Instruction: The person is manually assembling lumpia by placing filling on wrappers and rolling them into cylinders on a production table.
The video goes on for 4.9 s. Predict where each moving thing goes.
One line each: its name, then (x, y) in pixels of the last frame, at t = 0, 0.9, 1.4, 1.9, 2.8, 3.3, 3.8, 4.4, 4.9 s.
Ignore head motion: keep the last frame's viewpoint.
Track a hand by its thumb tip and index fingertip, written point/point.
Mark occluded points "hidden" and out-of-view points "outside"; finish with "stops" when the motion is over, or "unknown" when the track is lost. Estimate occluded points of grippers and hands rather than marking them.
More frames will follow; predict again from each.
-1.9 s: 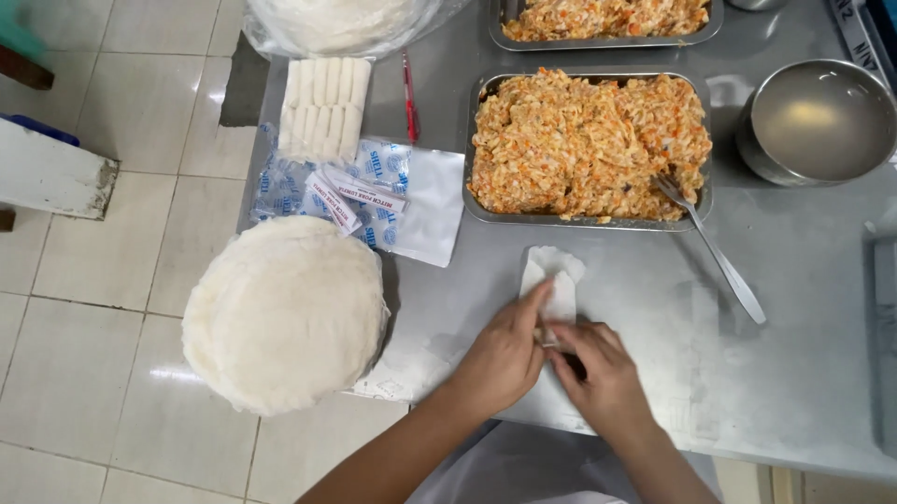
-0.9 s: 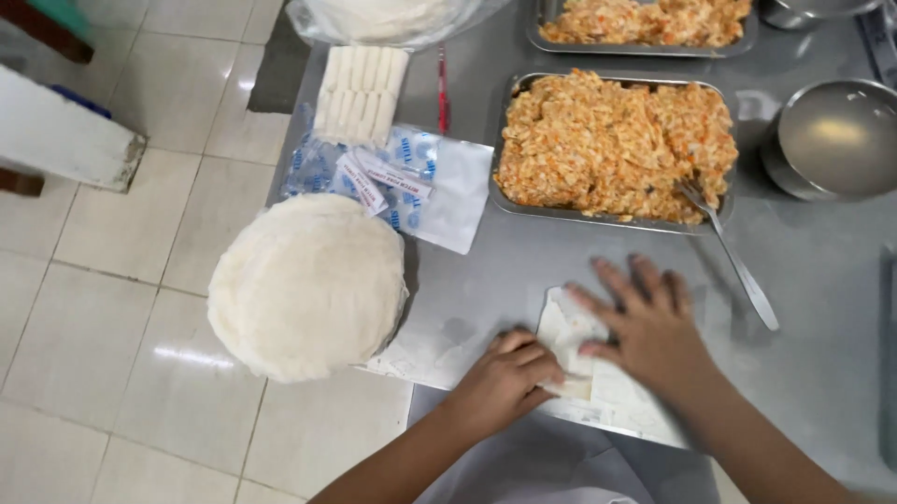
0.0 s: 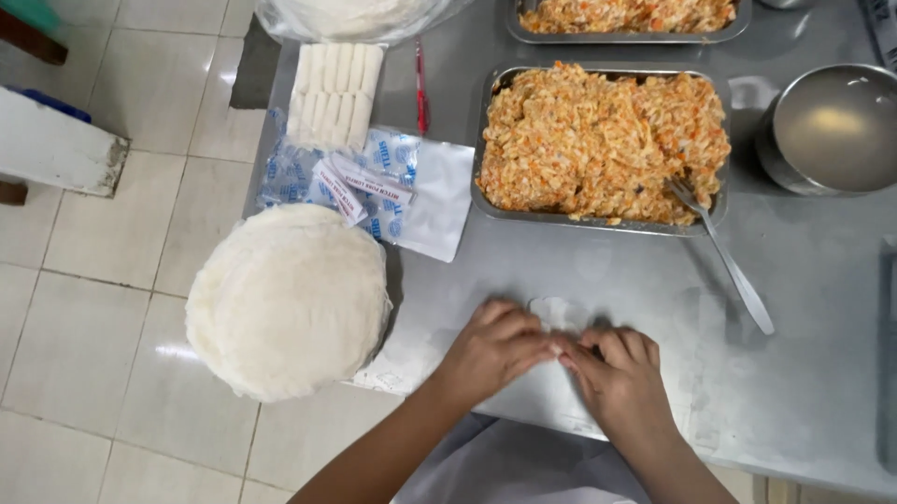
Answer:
white lumpia roll: (555, 336) (560, 302) (673, 376) outside outside hidden hidden hidden hidden
lumpia wrapper / roll: hidden hidden hidden hidden hidden (523, 350) (521, 349) (516, 370) (549, 364)
thin round lumpia wrapper: hidden hidden hidden hidden (330, 285) (522, 343) (521, 341) (527, 349) (507, 322)
left hand: (556, 355)/(550, 339) (543, 306)/(551, 299) (629, 381)/(623, 352) (582, 353)/(594, 345) (325, 299)/(315, 275) (567, 420)/(567, 414) (550, 390)/(557, 388) (517, 389)/(528, 359) (498, 343)/(481, 318)
right hand: (563, 359)/(559, 338) (590, 311)/(575, 294) (647, 390)/(646, 351) outside (535, 407)/(527, 399) (588, 418)/(576, 368) (587, 390)/(592, 349) (578, 386)/(581, 345) (603, 355)/(605, 339)

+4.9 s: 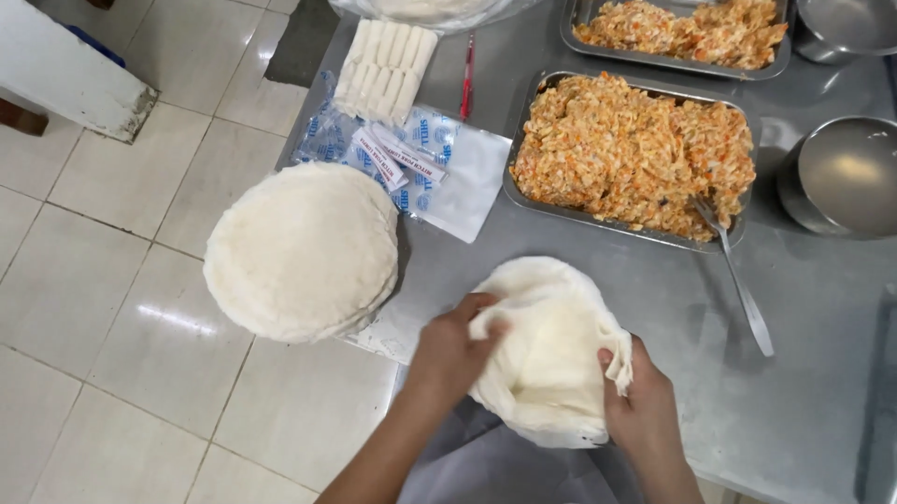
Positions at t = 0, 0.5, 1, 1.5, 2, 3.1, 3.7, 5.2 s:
lumpia wrapper / roll: (549, 357) (582, 331) (607, 323) (552, 299) (551, 300) (571, 309) (577, 315) (565, 320)
thin round lumpia wrapper: (512, 315) (303, 371) (324, 250) stops
left hand: (505, 327)/(490, 303) (255, 387)/(252, 369) (520, 375)/(520, 349) (588, 361)/(592, 362) (591, 365)/(600, 369) (603, 357)/(599, 357) (605, 372)/(609, 381) (602, 371)/(606, 341)
right hand: (603, 357)/(606, 343) (639, 312)/(650, 310) (650, 348)/(639, 329) (617, 363)/(622, 329) (612, 377)/(621, 331) (626, 390)/(645, 342) (626, 395)/(654, 346) (635, 362)/(632, 336)

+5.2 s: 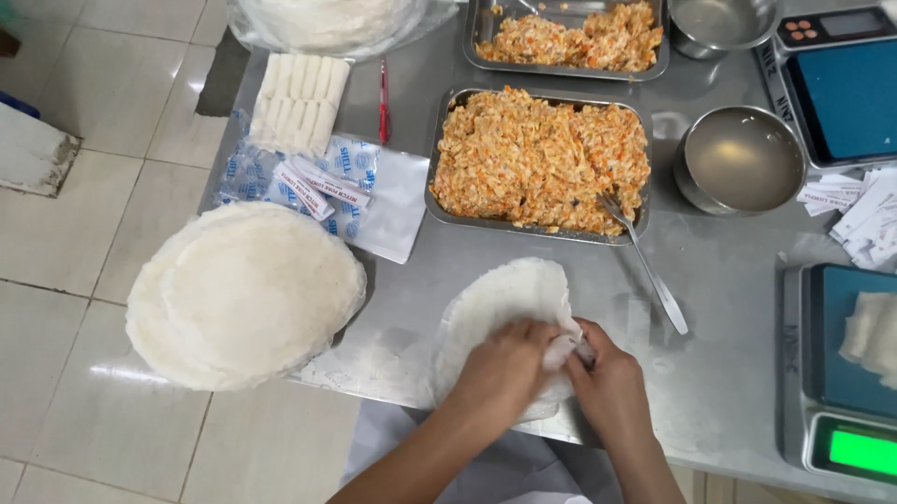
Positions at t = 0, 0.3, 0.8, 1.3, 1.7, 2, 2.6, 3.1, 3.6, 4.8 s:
lumpia wrapper / roll: (507, 322) (534, 360) (555, 366) (559, 399) (536, 317) (559, 387) (502, 311) stops
lumpia wrapper / roll: hidden hidden (497, 367) (414, 389) (242, 317) (251, 299) stops
metal fork: (645, 263) (645, 263) (645, 263) (645, 263) (645, 263) (645, 263) (649, 225) (581, 210) (577, 213) (534, 320)
left hand: (544, 367)/(545, 338) (529, 349)/(552, 332) (519, 311)/(518, 314) (339, 352)/(353, 345) (137, 293)/(158, 297) (393, 358)/(363, 253) (487, 293)/(474, 274) (497, 259)/(486, 237) (449, 259)/(432, 224) (469, 383)/(480, 378)
right hand: (573, 354)/(570, 329) (570, 354)/(581, 357) (585, 325)/(595, 348) (638, 348)/(615, 354) (606, 285)/(614, 297) (577, 380)/(552, 363) (679, 283)/(672, 241) (627, 247)/(600, 215) (623, 244)/(596, 215) (580, 363)/(557, 330)

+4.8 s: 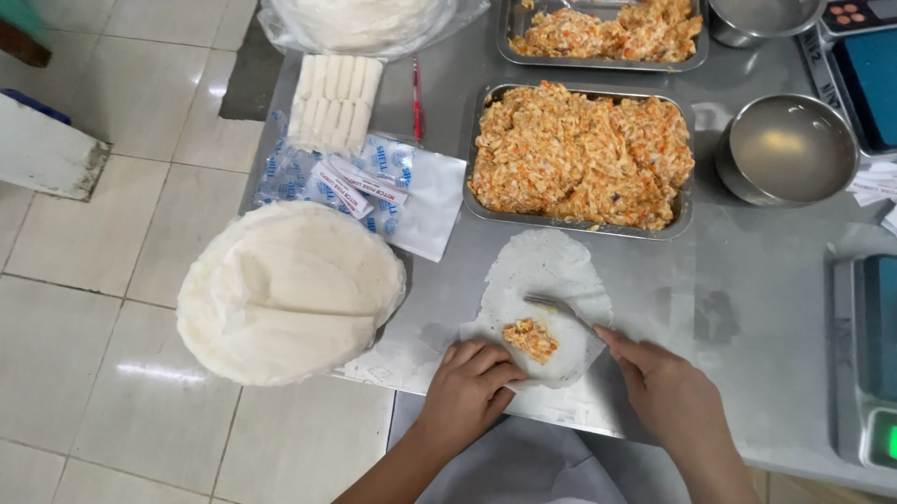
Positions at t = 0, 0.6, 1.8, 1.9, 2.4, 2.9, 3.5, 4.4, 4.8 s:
lumpia wrapper / roll: (540, 308) (549, 322) (532, 314) (530, 312) (552, 318) (543, 304) (543, 351) (541, 338) (545, 324)
metal fork: (577, 316) (703, 245) (712, 265) stops
left hand: (513, 379)/(524, 374) (530, 320)/(539, 302) (478, 347)/(488, 331) (472, 342)/(487, 325) (522, 351)/(562, 348) (535, 354)/(548, 343) (537, 398)/(544, 388) (535, 348)/(528, 337) (538, 313)/(524, 302)
right hand: (624, 359)/(599, 326) (658, 284)/(642, 260) (502, 354)/(493, 342) (506, 347)/(497, 333) (596, 366)/(597, 360) (619, 338)/(645, 273) (560, 372)/(543, 300) (546, 364)/(543, 341) (565, 329)/(574, 322)

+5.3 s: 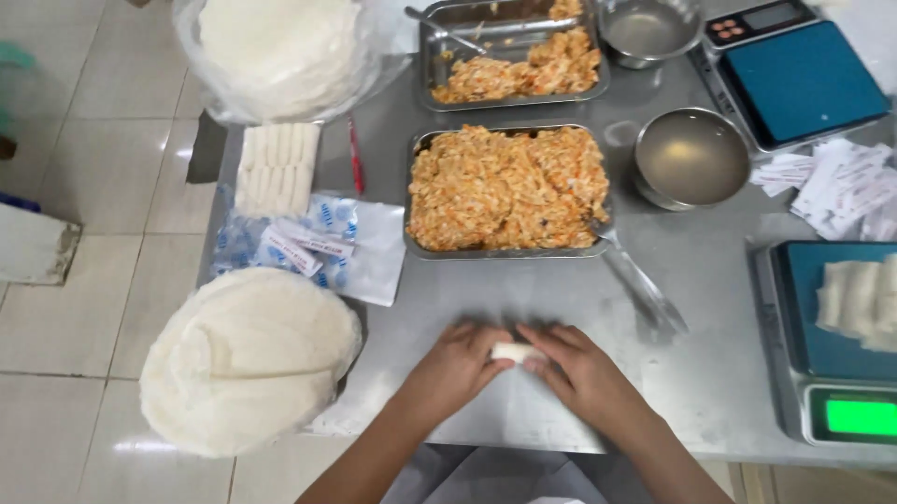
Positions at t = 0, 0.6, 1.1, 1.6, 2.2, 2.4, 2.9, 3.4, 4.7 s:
white lumpia roll: (889, 287) hidden hidden (580, 330) (695, 339) stops
lumpia wrapper / roll: (516, 353) outside outside outside outside outside (839, 287) (674, 262) (674, 262)
lumpia wrapper / roll: (258, 364) (258, 364) (258, 364) (258, 364) (258, 364) (258, 364) (258, 364) (258, 364) (318, 386)
pile of lumpia rolls: (861, 301) (861, 301) (861, 301) (861, 301) (861, 301) (861, 301) (856, 306) (669, 273) (669, 273)
left hand: (511, 365)/(506, 343) outside outside (595, 363)/(601, 287) (775, 381)/(806, 301) (833, 326)/outside (779, 326)/(856, 277) (589, 369)/(606, 330) (292, 362)/(305, 372)
right hand: (530, 366)/(519, 326) (882, 459)/outside unknown

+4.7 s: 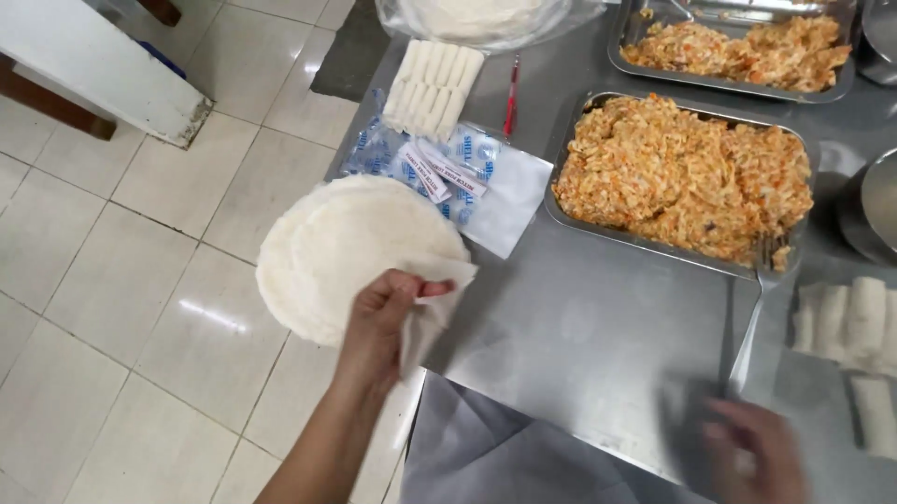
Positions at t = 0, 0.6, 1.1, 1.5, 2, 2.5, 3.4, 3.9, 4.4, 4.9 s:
lumpia wrapper / roll: (432, 305) (634, 346) (621, 367) (600, 300) (597, 310) (597, 310) (596, 323) (594, 334) (630, 328) (632, 312)
metal fork: (753, 319) (753, 319) (792, 306) (770, 252) (643, 351) (651, 336) (762, 337) stops
left hand: (419, 274)/(425, 288) (588, 389)/(589, 369) (620, 366)/(639, 350) (572, 362)/(583, 335) (568, 375)/(569, 367) (568, 400)/(564, 406) (587, 372)/(581, 363) (519, 354)/(529, 338) (577, 356)/(619, 358) (614, 381)/(628, 357)
right hand: (717, 431)/(720, 402) (735, 419)/(742, 396) (801, 375)/(797, 326) (827, 303)/(789, 262) (687, 399)/(660, 360) (704, 393)/(679, 344) (586, 381)/(586, 357) (549, 361)/(544, 352) (657, 394)/(662, 376) (675, 366)/(711, 305)

